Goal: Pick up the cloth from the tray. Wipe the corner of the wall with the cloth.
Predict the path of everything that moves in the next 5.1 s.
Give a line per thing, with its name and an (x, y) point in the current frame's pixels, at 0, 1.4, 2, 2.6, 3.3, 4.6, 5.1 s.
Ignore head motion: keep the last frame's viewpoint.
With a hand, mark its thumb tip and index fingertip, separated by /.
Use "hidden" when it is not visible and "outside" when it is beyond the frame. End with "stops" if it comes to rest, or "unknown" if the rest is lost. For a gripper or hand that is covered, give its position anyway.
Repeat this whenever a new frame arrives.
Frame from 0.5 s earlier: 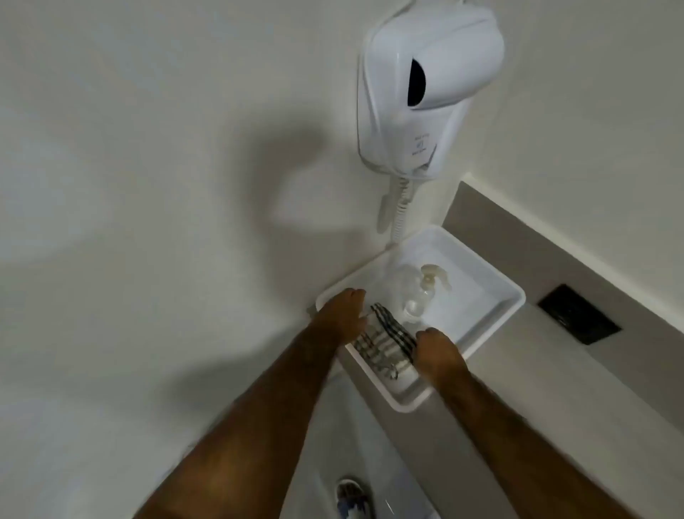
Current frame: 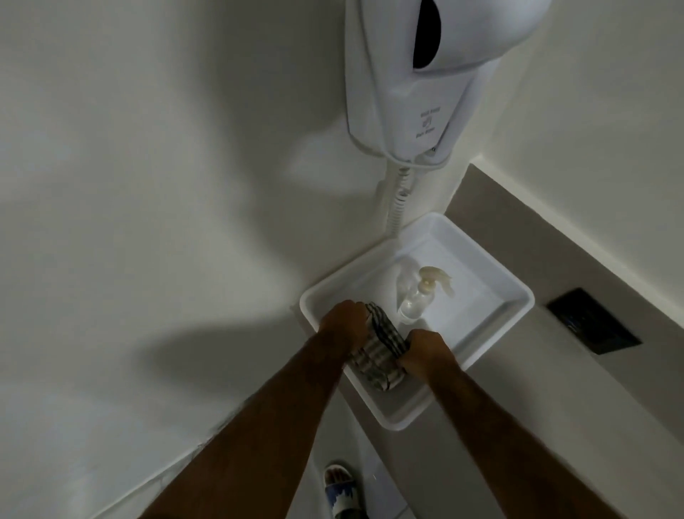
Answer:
checkered cloth: (379, 348) outside outside (190, 501) (162, 485) (219, 443) (167, 475)
left hand: (365, 326)/(359, 312) outside outside (187, 503)/(180, 501) (160, 488)/(152, 490) (217, 442)/(214, 441) (171, 472)/(168, 472)
right hand: (400, 355)/(407, 347) outside outside (163, 487)/(153, 482) (152, 452)/(130, 458) stops

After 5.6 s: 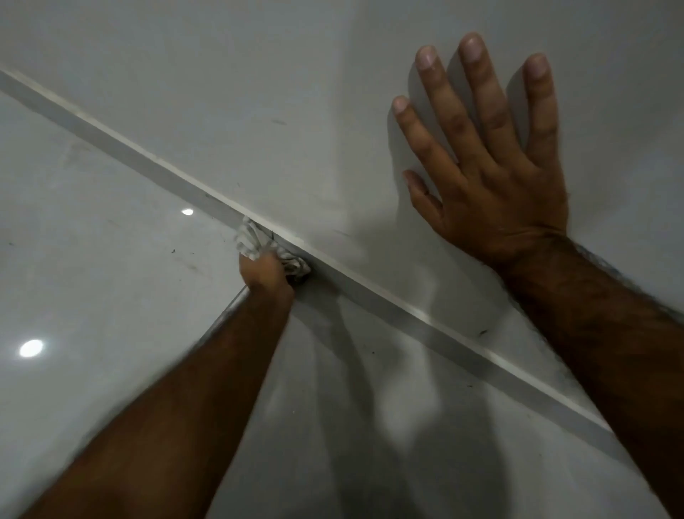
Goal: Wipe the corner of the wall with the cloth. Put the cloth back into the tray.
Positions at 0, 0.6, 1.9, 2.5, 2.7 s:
checkered cloth: (274, 249) (301, 271) (349, 236) hidden hidden
left hand: (274, 258)/(271, 249) (294, 259)/(303, 261) (297, 228)/(304, 209) unknown
right hand: (430, 157)/(427, 82) (435, 153)/(431, 78) (375, 220)/(388, 233) unknown

